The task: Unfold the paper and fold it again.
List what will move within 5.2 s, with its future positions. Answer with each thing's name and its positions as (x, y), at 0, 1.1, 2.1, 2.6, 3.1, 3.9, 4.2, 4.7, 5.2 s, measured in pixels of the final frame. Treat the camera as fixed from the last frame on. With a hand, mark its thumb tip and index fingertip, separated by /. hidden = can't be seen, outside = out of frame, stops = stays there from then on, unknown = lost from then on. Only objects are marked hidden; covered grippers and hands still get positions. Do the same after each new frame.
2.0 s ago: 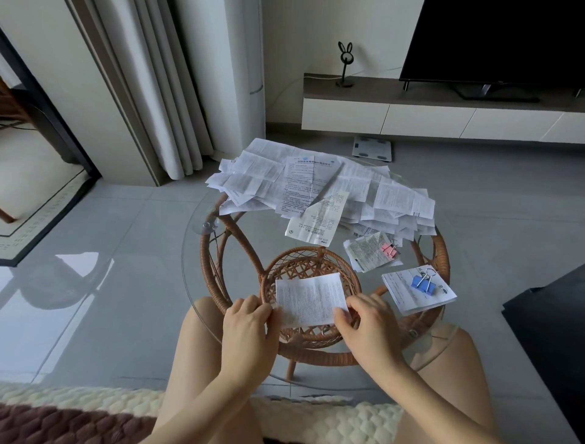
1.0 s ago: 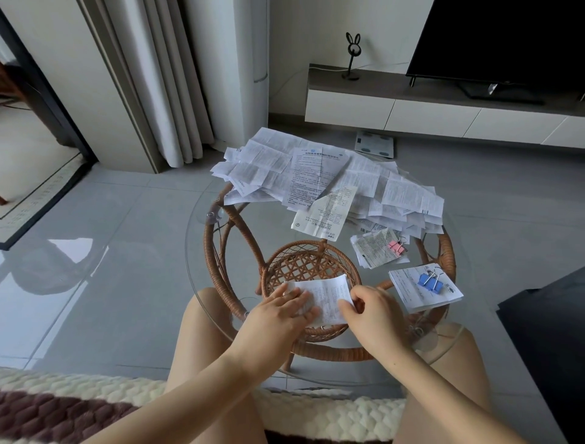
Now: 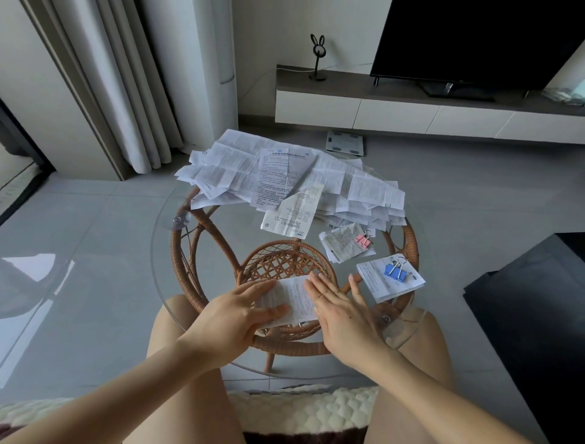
small folded white leaflet: (291, 300) (344, 294) (380, 275) (362, 278) stops
cream printed paper slip: (293, 212) (293, 212) (293, 212) (300, 207) (306, 239) (283, 250) (281, 291) (280, 306) (279, 304)
blue binder clip: (396, 271) (400, 265) (404, 257) stops
left hand: (262, 315)/(286, 311) (311, 315)/(320, 307) (359, 303)/(366, 295) (310, 250)/(302, 223) (282, 230)/(286, 230) (258, 258)/(241, 209) (257, 327)/(276, 314) (266, 314)/(266, 319) (264, 298)/(247, 311)
right hand: (320, 307)/(310, 282) (382, 266)/(404, 255) (387, 266)/(401, 254) (382, 235)/(395, 217) (312, 235)/(325, 197) (305, 255)/(303, 251) (305, 330)/(295, 318) (296, 310)/(302, 320) (298, 309)/(304, 306)

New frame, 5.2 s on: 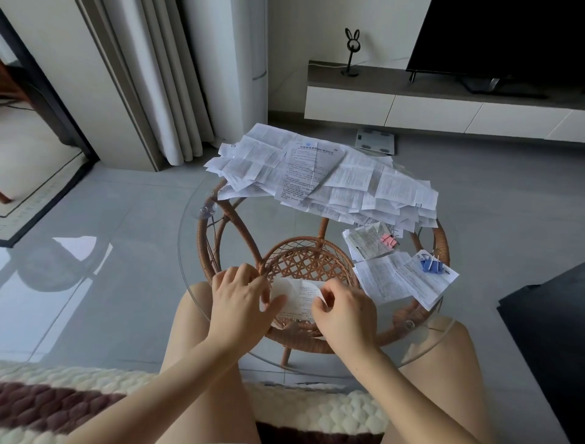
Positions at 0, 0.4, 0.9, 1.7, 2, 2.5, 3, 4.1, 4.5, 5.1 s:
cream printed paper slip: (297, 298) (301, 297) (297, 293) (301, 300) (300, 301) (297, 302) (317, 285) (383, 231) (371, 237) (371, 237)
white leaflet with bold heading and blue logo: (308, 169) (308, 169) (308, 169) (308, 169) (308, 169) (308, 169) (308, 169) (308, 169) (308, 169) (303, 156)
pink binder clip: (388, 241) (388, 241) (388, 241) (388, 241) (388, 241) (388, 241) (388, 241) (408, 210) (380, 240) (379, 241)
left hand: (283, 292)/(265, 303) (288, 301)/(283, 297) (272, 313)/(307, 309) (275, 320)/(302, 317) (248, 314)/(284, 313) (253, 328)/(271, 330) (294, 273)/(292, 259) (341, 232)/(348, 237) (322, 203)/(317, 212) (295, 181)/(294, 179)
right hand: (317, 305)/(322, 303) (314, 294)/(321, 295) (316, 285)/(321, 293) (316, 315)/(329, 274) (317, 307)/(332, 255) (324, 293)/(322, 272) (337, 268)/(336, 268) (412, 202)/(414, 219) (376, 224)/(386, 237) (356, 214)/(363, 208)

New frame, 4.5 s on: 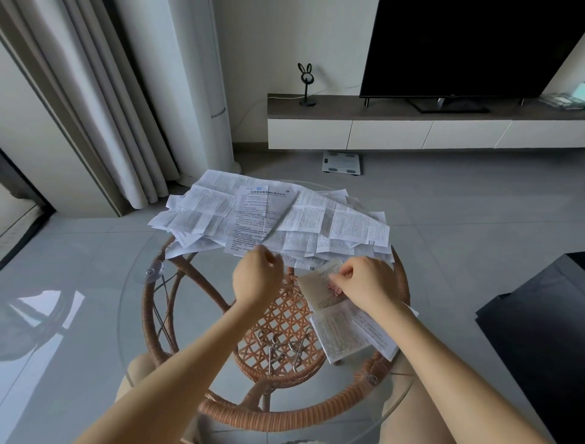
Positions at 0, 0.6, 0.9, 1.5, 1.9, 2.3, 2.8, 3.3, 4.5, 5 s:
white leaflet with bold heading and blue logo: (258, 217) (250, 203) (246, 255) (240, 322) (248, 368) (251, 368) (257, 358) (262, 359) (263, 357) (266, 355)
left hand: (273, 252)/(269, 262) (242, 233)/(241, 231) (223, 274)/(237, 260) (154, 351)/(193, 322) (215, 392)/(225, 389) (219, 360)/(210, 364) (236, 406)/(256, 379) (241, 381)/(250, 351) (247, 377)/(249, 345) (246, 374)/(245, 347)
right hand: (329, 269)/(342, 281) (304, 265)/(312, 255) (237, 297)/(258, 240) (243, 376)/(237, 377) (248, 443)/(248, 398) (273, 370)/(288, 384) (269, 346)/(280, 345) (263, 343)/(277, 331) (272, 345)/(283, 334) (263, 416)/(261, 393)

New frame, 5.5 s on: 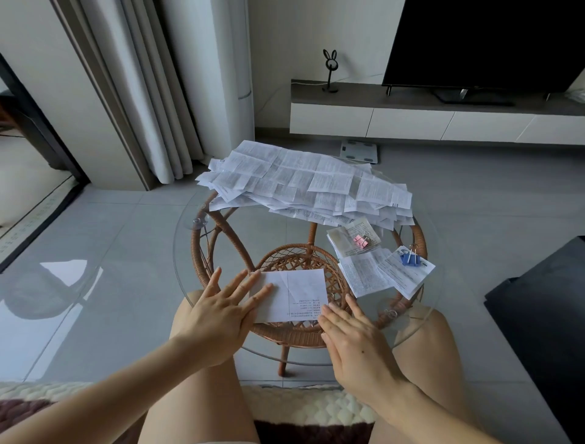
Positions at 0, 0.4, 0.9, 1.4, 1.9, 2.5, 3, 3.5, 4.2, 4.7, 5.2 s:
white leaflet with bold heading and blue logo: (290, 296) (292, 299) (297, 338) (295, 314) (291, 313) (296, 313) (291, 315) (295, 325) (318, 299) (369, 223) (351, 224)
left hand: (256, 303)/(264, 286) (254, 301)/(269, 289) (266, 373)/(282, 351) (276, 321)/(266, 327) (263, 309)/(255, 329) (268, 326)/(288, 306) (265, 326)/(291, 302) (271, 369)/(279, 323) (300, 281)/(303, 293) (338, 229)/(338, 230) (326, 224)/(328, 223)
right hand: (326, 323)/(317, 321) (298, 339)/(309, 311) (334, 365)/(311, 329) (307, 318)/(317, 332) (309, 323)/(323, 331) (309, 320)/(322, 319) (301, 320)/(297, 298) (309, 373)/(317, 327) (350, 297)/(349, 297) (398, 226)/(398, 217) (360, 230)/(362, 238)

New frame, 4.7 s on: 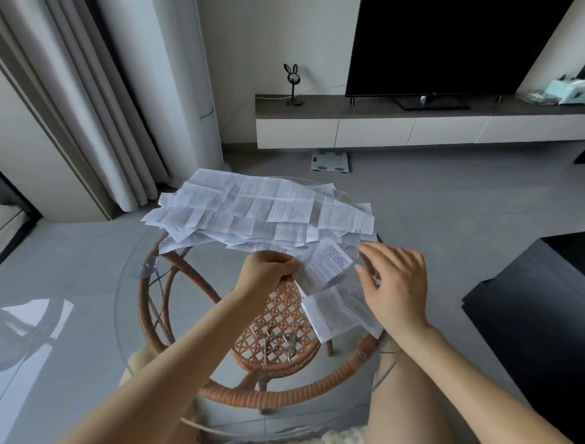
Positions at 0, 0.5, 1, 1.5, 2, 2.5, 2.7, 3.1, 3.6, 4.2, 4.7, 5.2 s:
white leaflet with bold heading and blue logo: (325, 263) (311, 259) (312, 269) stops
long white instruction sheet: (274, 197) (274, 197) (274, 197) (274, 197) (273, 176) (235, 211) (226, 252) (223, 266) (218, 294) (236, 312) (240, 301) (264, 360)
left hand: (297, 267)/(297, 268) (288, 257)/(290, 257) (293, 260)/(294, 260) (282, 249)/(281, 250) (245, 223)/(243, 205) (217, 250)/(189, 187) (208, 283)/(201, 245) (203, 316)/(196, 308) (183, 376)/(185, 370) (182, 389)/(167, 391) (185, 377)/(187, 363) (192, 340)/(214, 293)
right hand: (358, 261)/(358, 250) (324, 261)/(327, 268) (321, 258)/(330, 274) (368, 242)/(360, 208) (349, 153)/(354, 171) (291, 254)/(285, 243) (281, 296)/(271, 285) (292, 335)/(286, 319) (251, 392)/(232, 349) (266, 352)/(274, 359) (286, 322)/(289, 348) (301, 364)/(283, 369)

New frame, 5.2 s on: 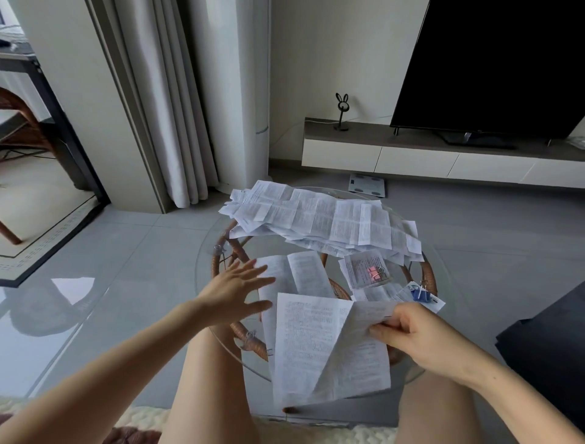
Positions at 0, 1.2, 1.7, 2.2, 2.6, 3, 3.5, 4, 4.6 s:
long white instruction sheet: (320, 334) (296, 340) (295, 340) (294, 338) (294, 338) (293, 337) (291, 335) (295, 314) (274, 307)
left hand: (271, 301)/(278, 275) (295, 303)/(293, 274) (296, 303)/(295, 276) (296, 299)/(294, 273) (295, 299)/(292, 274) (294, 300)/(292, 272) (294, 301)/(292, 273) (290, 287)/(272, 284) (257, 316)/(273, 295)
right hand: (364, 330)/(351, 329) (314, 288)/(318, 288) (311, 283)/(316, 291) (315, 280)/(315, 286) (311, 279)/(314, 283) (308, 283)/(316, 277) (309, 319)/(317, 327) (322, 280)/(317, 281) (291, 265)/(286, 259)

